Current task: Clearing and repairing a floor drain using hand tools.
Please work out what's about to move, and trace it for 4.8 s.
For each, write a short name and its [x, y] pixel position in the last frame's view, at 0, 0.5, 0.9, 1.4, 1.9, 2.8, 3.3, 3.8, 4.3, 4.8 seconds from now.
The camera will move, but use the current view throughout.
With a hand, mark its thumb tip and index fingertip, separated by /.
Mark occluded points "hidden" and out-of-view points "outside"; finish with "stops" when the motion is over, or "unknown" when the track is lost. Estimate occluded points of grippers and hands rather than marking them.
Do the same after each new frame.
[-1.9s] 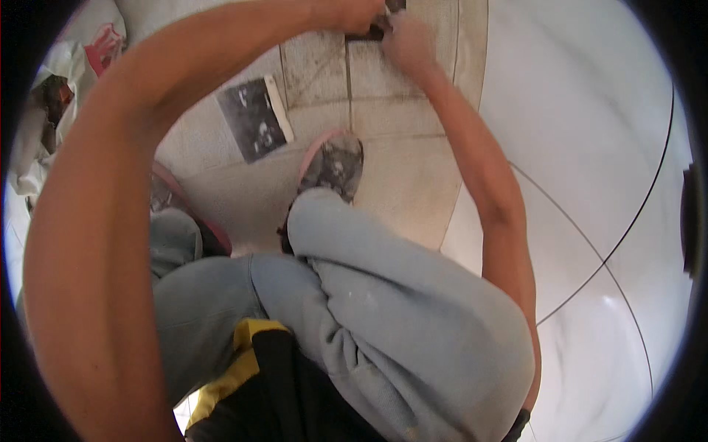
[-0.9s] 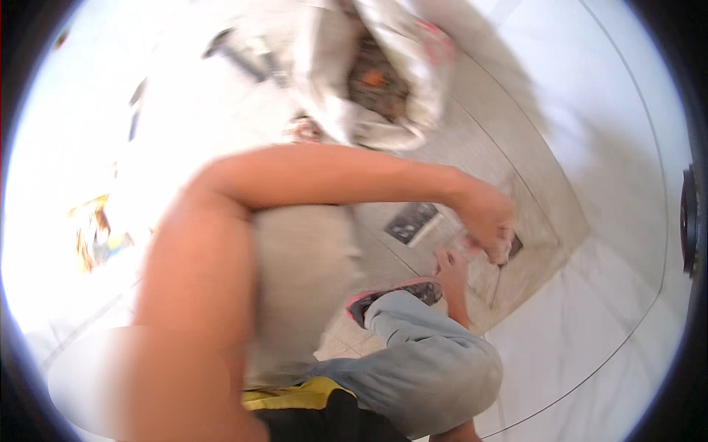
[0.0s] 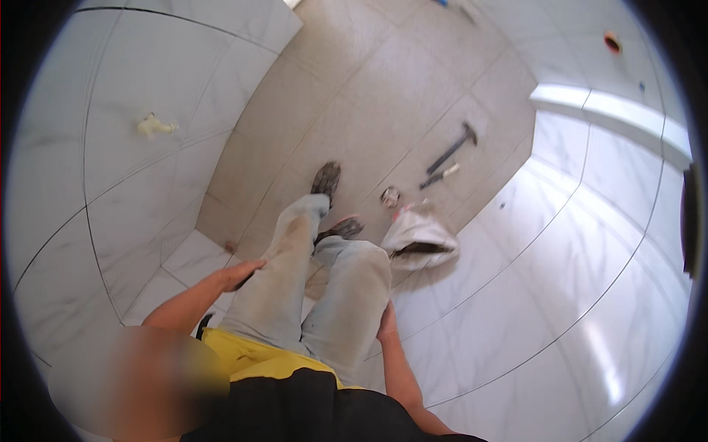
orange-handled pliers: hidden hidden hidden [133, 33] [134, 44] hidden outside [246, 266] [315, 333] [339, 308]
left hand: [266, 261]/[274, 271] [360, 156]/[368, 170] [385, 56]/[366, 55] outside [161, 55]/[170, 55] outside outside [383, 111]/[367, 118] [420, 267]/[415, 256] [351, 292]/[347, 287]
right hand: [387, 296]/[370, 295] [481, 202]/[463, 209] [523, 108]/[523, 116] outside unknown

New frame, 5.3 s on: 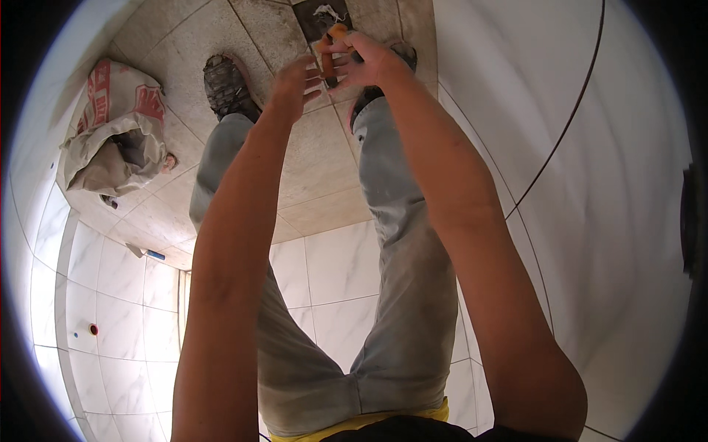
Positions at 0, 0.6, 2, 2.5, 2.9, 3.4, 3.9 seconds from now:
orange-handled pliers: [333, 46] [334, 35] [323, 40] [334, 37] [362, 32] [328, 42] [349, 50]
red and white sack scrap: [326, 14] [326, 14] [325, 13] [326, 14] [359, 9] [321, 14] [344, 20]
left hand: [309, 55]/[314, 57] [323, 23]/[341, 37] [334, 36]/[333, 45] [345, 35]/[342, 38] [356, 33]/[345, 49] [351, 33]/[344, 46] [348, 36]/[346, 52]
right hand: [330, 48]/[323, 48] [335, 43]/[333, 45] [318, 83]/[321, 68] [327, 53]/[321, 50] [330, 39]/[326, 40] [325, 44]/[317, 44] [320, 26]/[314, 40]

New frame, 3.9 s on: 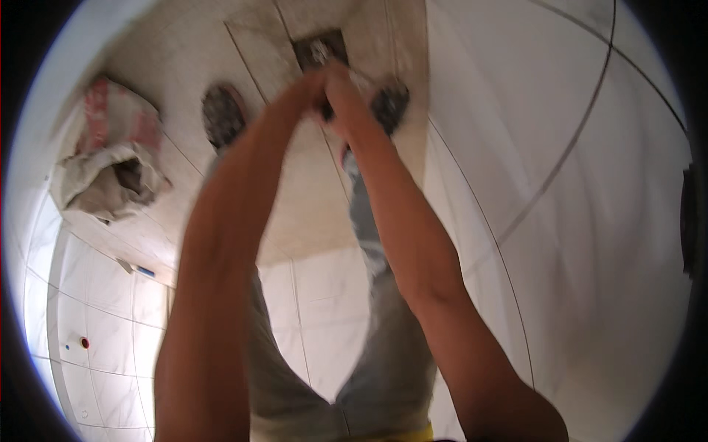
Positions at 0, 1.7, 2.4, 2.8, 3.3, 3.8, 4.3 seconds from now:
orange-handled pliers: [325, 88] [351, 99] [307, 81] [305, 85] [306, 78] [293, 77] [309, 78]
red and white sack scrap: [321, 51] [301, 51] [301, 51] [301, 51] [301, 51] [295, 52] [303, 52]
left hand: [325, 66]/[322, 82] [383, 110]/[377, 101] [298, 116]/[300, 114] [290, 101]/[297, 102] [278, 93]/[285, 90] [280, 78]/[287, 83] [314, 63]/[320, 75]
right hand: [296, 60]/[289, 74] [325, 137]/[327, 123] [309, 96]/[300, 89] [317, 88]/[301, 81] [314, 83]/[295, 78] [294, 82]/[287, 78] [304, 74]/[300, 75]

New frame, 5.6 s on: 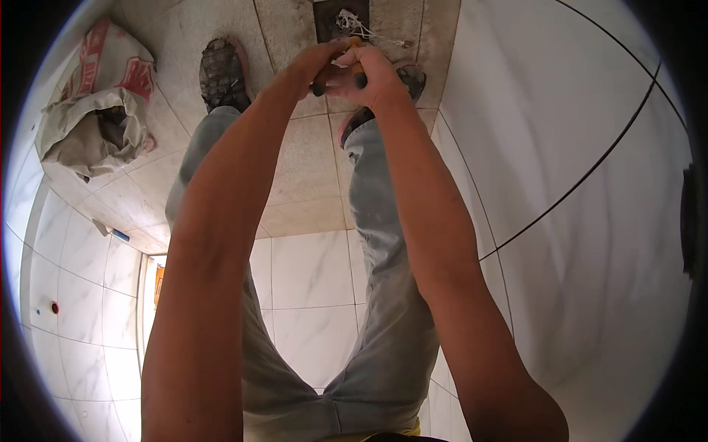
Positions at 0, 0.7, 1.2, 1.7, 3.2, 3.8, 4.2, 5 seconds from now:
orange-handled pliers: [347, 53] [352, 54] [337, 61] [376, 73] [381, 75] [419, 95] [426, 102] [412, 112]
red and white sack scrap: [347, 20] [356, 20] [353, 24] [392, 31] [362, 40] [351, 34] [352, 32] [341, 37]
left hand: [348, 39]/[353, 52] [360, 41]/[349, 58] [360, 41]/[344, 65] [382, 62]/[381, 66] [286, 152]/[300, 149] [355, 29]/[342, 16] [349, 21]/[352, 15] [355, 17]/[351, 20]
right hand: [342, 57]/[335, 54] [351, 51]/[334, 44] [340, 44]/[327, 49] [370, 61]/[355, 64] [367, 89]/[371, 95] [403, 120]/[413, 111] [412, 123]/[426, 119] [365, 20]/[366, 10]

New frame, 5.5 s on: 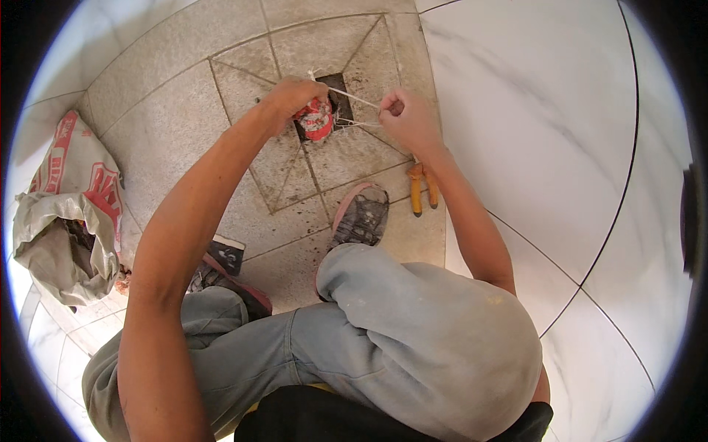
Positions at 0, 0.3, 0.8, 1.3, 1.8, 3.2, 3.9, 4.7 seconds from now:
red and white sack scrap: [315, 117] [319, 117] [318, 121] [315, 120] [317, 122] [358, 87] [353, 66] [333, 130]
left hand: [322, 99]/[325, 101] [325, 94]/[323, 100] [319, 95]/[315, 103] [314, 94]/[312, 101] [301, 103]/[304, 104] [269, 60]/[262, 59] [323, 99]/[312, 112] [313, 139]/[311, 130]
right hand: [381, 112]/[384, 105] [343, 102]/[345, 85] [338, 103]/[342, 91] [385, 156]/[384, 143] [381, 124]/[379, 109] [365, 98]/[371, 100] [355, 86]/[364, 76] [349, 152]/[360, 131]

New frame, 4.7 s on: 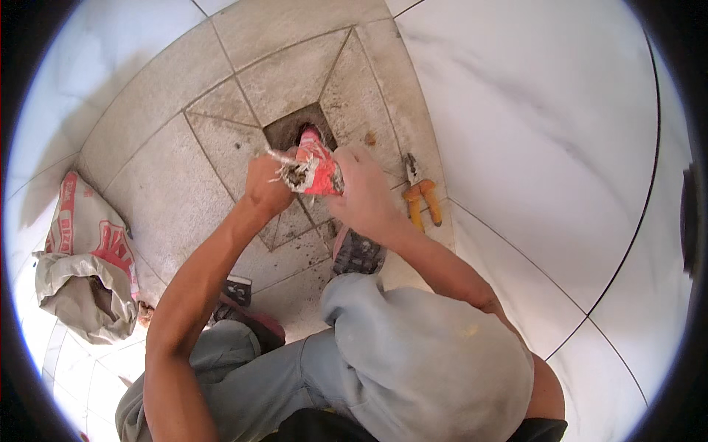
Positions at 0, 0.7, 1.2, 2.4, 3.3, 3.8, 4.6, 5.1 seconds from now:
red and white sack scrap: [313, 169] [295, 92] [256, 102] [252, 138] [235, 133] [232, 144] [235, 142] [245, 147]
left hand: [301, 173]/[298, 163] [302, 132]/[291, 140] [310, 141]/[309, 131] [309, 160]/[298, 160] [283, 130]/[290, 111] [277, 147]/[283, 118] [329, 146]/[280, 152] [306, 148]/[288, 145]
right hand: [333, 189]/[341, 165] [305, 109]/[301, 79] [274, 81]/[255, 62] [316, 141]/[319, 165] [304, 144]/[301, 172] [300, 152]/[297, 170] [283, 154]/[285, 175] [293, 157]/[294, 171]

